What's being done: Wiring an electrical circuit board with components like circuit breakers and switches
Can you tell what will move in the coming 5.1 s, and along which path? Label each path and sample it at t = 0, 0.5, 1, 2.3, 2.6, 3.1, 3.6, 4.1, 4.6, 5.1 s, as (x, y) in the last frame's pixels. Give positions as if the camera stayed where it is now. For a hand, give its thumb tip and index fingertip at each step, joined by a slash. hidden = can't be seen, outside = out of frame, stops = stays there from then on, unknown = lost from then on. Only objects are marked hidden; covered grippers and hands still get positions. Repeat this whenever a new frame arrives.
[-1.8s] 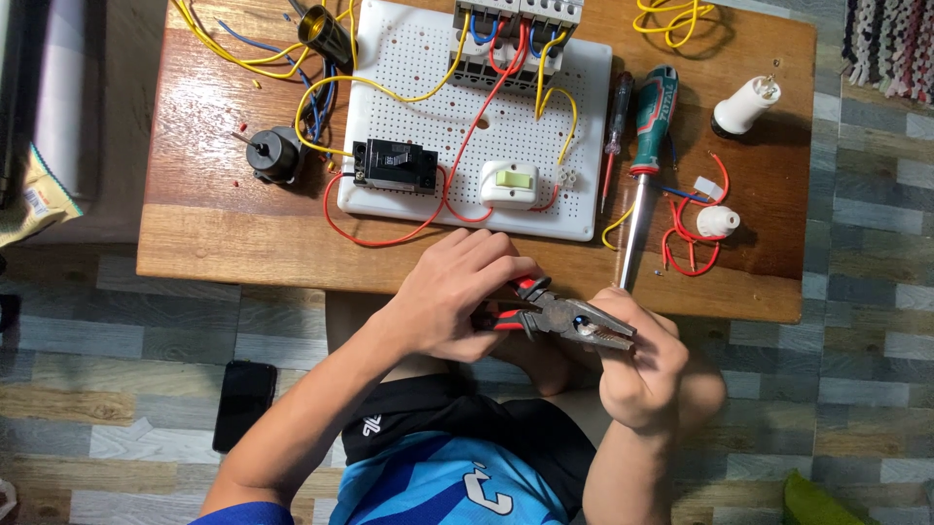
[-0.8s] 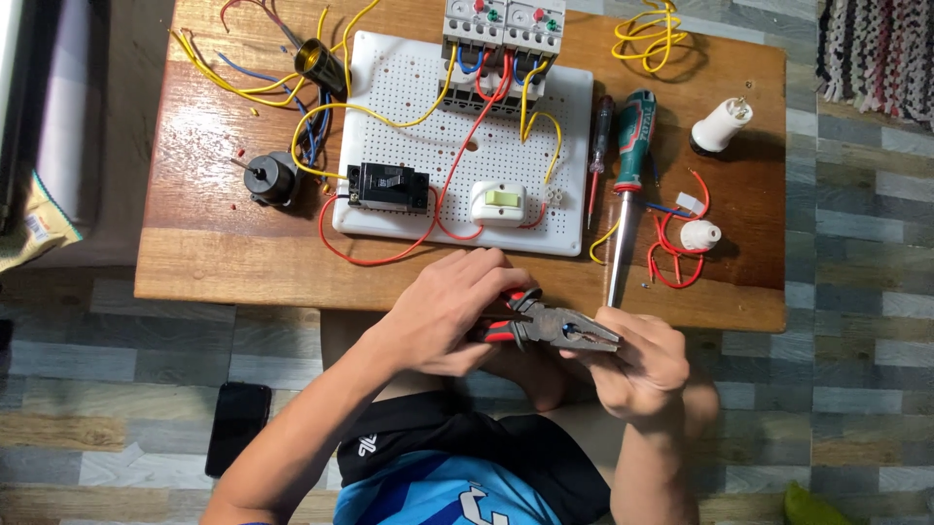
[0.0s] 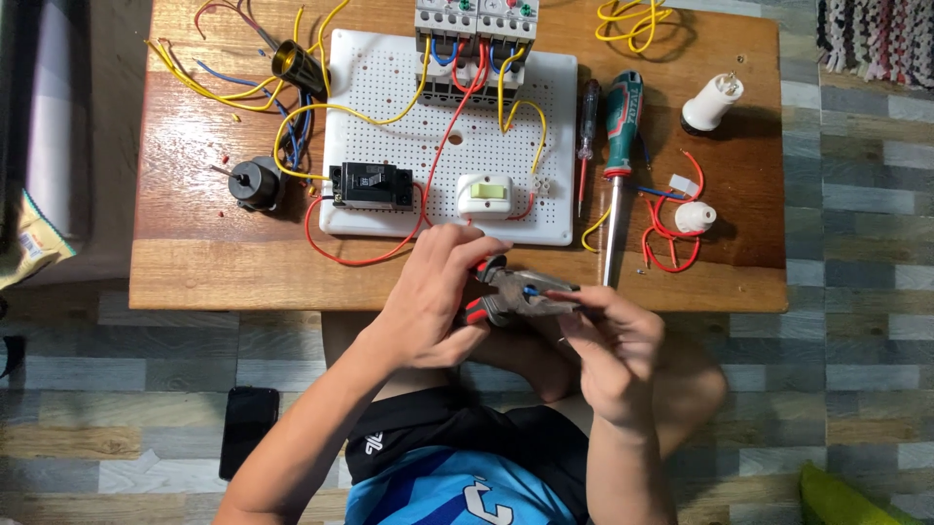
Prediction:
pliers with red and black handles: (499, 292) (536, 285) (539, 280) (536, 280) (532, 277) (528, 273) (520, 301) (103, 191) (190, 196) (163, 183)
short blue wire: (534, 293) (585, 283) hidden hidden hidden hidden (696, 218) (746, 252) (675, 110) (607, 97)
left hand: (478, 317)/(509, 237) (502, 307)/(535, 234) (501, 303)/(537, 235) (524, 301)/(507, 292) (522, 299)/(496, 301) (517, 299)/(495, 301) (521, 329)/(491, 332) (147, 239)/(132, 290) (221, 243)/(185, 252) (526, 70)/(521, 82)
right hand: (557, 310)/(551, 301) (582, 289)/(583, 308) (588, 279)/(590, 290) (581, 281)/(581, 290) (579, 283)/(577, 288) (615, 287)/(619, 279) (675, 209)/(678, 208) (714, 268)/(721, 240) (641, 100)/(624, 120) (587, 91)/(584, 82)

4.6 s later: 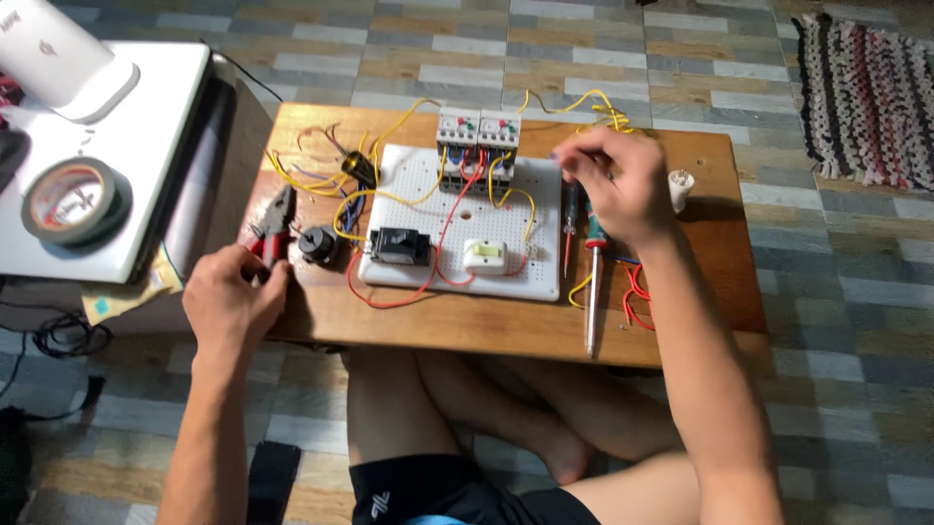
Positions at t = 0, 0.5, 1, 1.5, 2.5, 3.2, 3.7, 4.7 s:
pliers with red and black handles: (269, 241) (253, 230) stops
short blue wire: (584, 156) (541, 153) (503, 153) (507, 151) (516, 157) (511, 147) (556, 137) (516, 149)
left hand: (282, 272)/(257, 276) (473, 134)/(469, 141) (489, 129)/(492, 158) (491, 145)/(490, 161) (493, 158)/(501, 165) (493, 149)/(499, 159) (494, 163)/(491, 157) (491, 149)/(496, 158)
right hand: (556, 150)/(552, 166) (523, 148)/(527, 145) (505, 148)/(500, 152) (512, 142)/(497, 147) (514, 143)/(514, 158) (525, 134)/(508, 143) (513, 146)/(512, 134) (517, 138)/(520, 150)

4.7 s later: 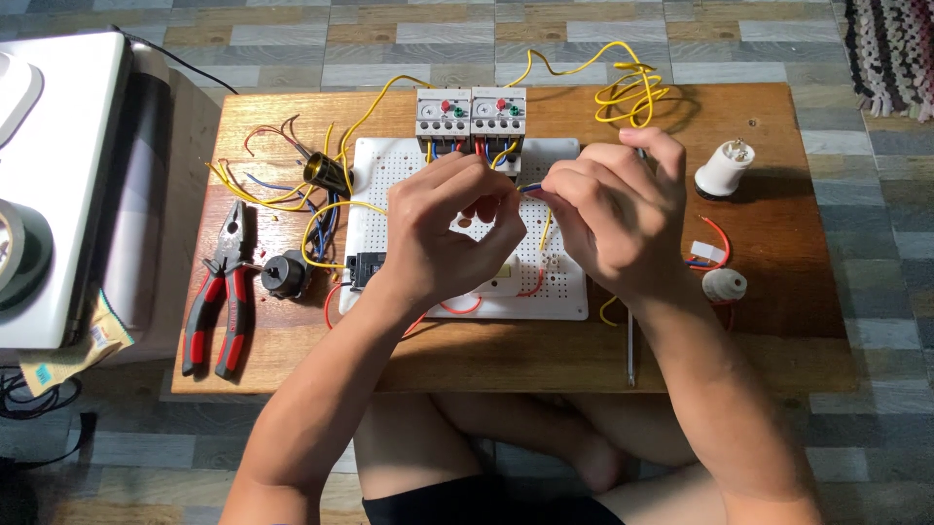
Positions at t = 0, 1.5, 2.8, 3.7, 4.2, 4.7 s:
short blue wire: (540, 187) (539, 190) (541, 212) stops
left hand: (507, 190)/(514, 204) (506, 183)/(515, 195) (523, 217)/(525, 207) (531, 221)/(529, 213) (529, 212)/(529, 203) (537, 223)/(534, 209)
right hand: (540, 171)/(545, 185) (542, 184)/(540, 187) (544, 212)/(540, 220) (540, 220)/(540, 234) (550, 212)/(545, 224) (546, 225)/(544, 238)

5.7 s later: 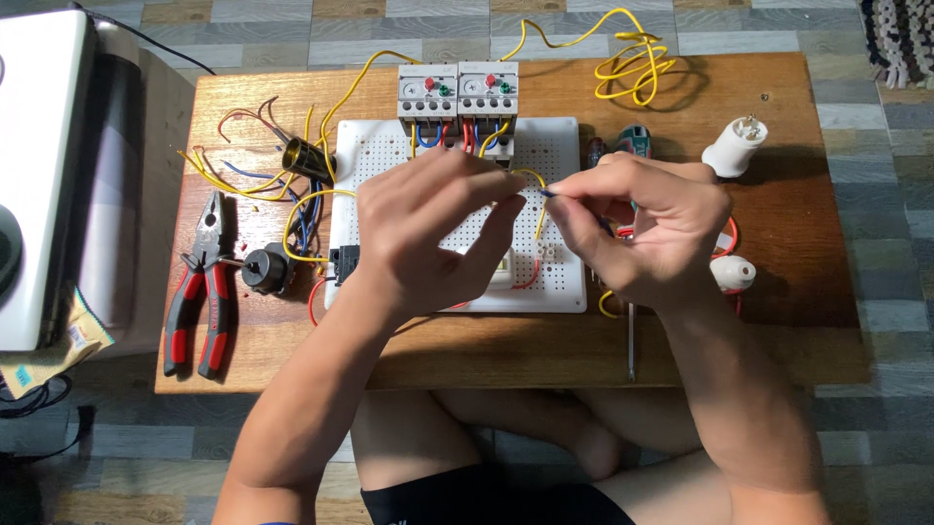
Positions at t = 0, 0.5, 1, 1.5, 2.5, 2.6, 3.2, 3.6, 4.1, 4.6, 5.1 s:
short blue wire: (591, 214) (592, 220) (585, 221) (590, 211) (578, 212) (579, 213) (567, 197) (597, 255) (548, 260) (509, 271) (528, 281)
left hand: (509, 183)/(528, 182) (512, 205)/(513, 225) (506, 206)/(517, 223) (511, 194)/(521, 200) (516, 203)/(530, 216) (515, 204)/(529, 219) (517, 195)/(537, 198) (543, 211)/(549, 184) (519, 197)/(516, 175) (534, 257)/(527, 259) (509, 295)/(513, 284)
right hand: (552, 197)/(557, 207) (544, 224)/(548, 225) (542, 225)/(536, 224) (553, 200)/(549, 204) (542, 209)/(540, 212) (542, 208)/(542, 213) (545, 196)/(543, 203) (539, 204)/(534, 212) (646, 152)/(667, 142) (600, 175)/(632, 120) (584, 171)/(609, 176)

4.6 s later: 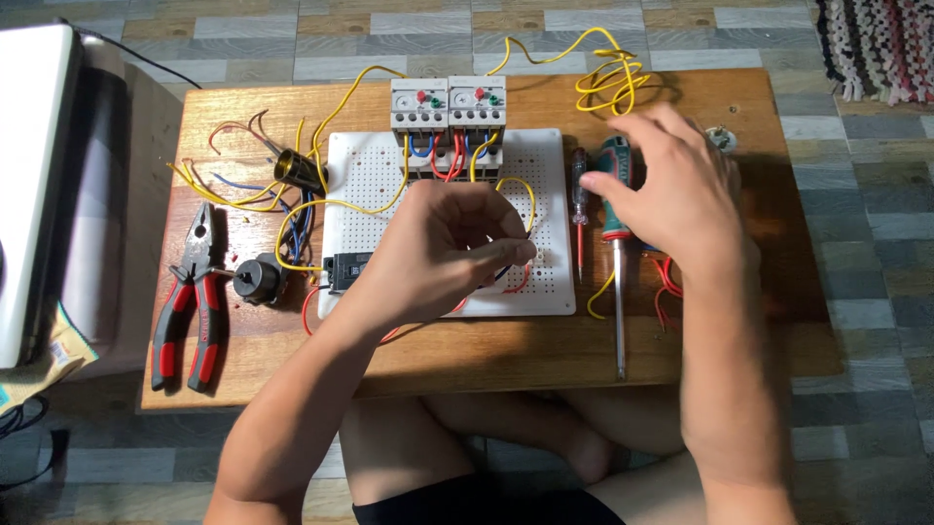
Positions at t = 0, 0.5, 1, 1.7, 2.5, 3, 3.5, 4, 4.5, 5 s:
short blue wire: (502, 271) (520, 282) (535, 296) (536, 283) (525, 341) (539, 307) (538, 334) (536, 298) (538, 278) (539, 271)
clear and red tester screwdriver: (579, 210) (579, 210) (587, 228) (705, 131) (769, 218) (729, 275) (631, 218) (613, 196) (728, 246) (714, 242)
left hand: (526, 258)/(519, 260) (502, 295)/(506, 285) (524, 311)/(518, 298) (533, 301)/(539, 246) (551, 338)/(551, 313) (543, 313)/(532, 319) (537, 313)/(521, 310) (547, 289)/(552, 273) (536, 268)/(543, 263) (533, 276)/(534, 263)
right hand: (584, 181)/(611, 129) (568, 178)/(592, 182) (560, 186)/(578, 179) (619, 127)/(636, 98) (630, 119)/(632, 114) (611, 187)/(608, 180) (584, 232)/(580, 232) (586, 260)/(578, 264) (596, 182)/(579, 191) unknown

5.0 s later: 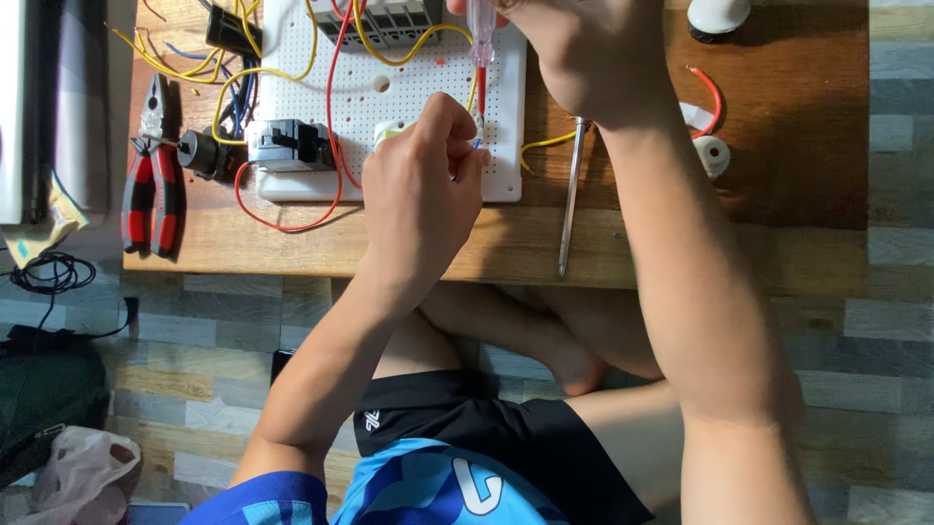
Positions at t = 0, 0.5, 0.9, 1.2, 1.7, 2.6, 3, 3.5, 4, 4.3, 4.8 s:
short blue wire: (473, 150) (463, 176) (460, 186) (479, 166) (476, 157) (473, 159) stops
clear and red tester screwdriver: (483, 38) (476, 43) (480, 48) (484, 51) (478, 48) (456, 60) (458, 62) (450, 65) (481, 66) (463, 62) (473, 61)
left hand: (471, 158)/(459, 138) (463, 175)/(465, 148) (471, 184)/(456, 188) (471, 177)/(472, 150) (469, 168)/(463, 161) (468, 169)/(459, 162) (472, 169)/(463, 161) (475, 182)/(461, 170) (474, 185)/(462, 170) (473, 184)/(461, 175) (474, 182)/(458, 178)

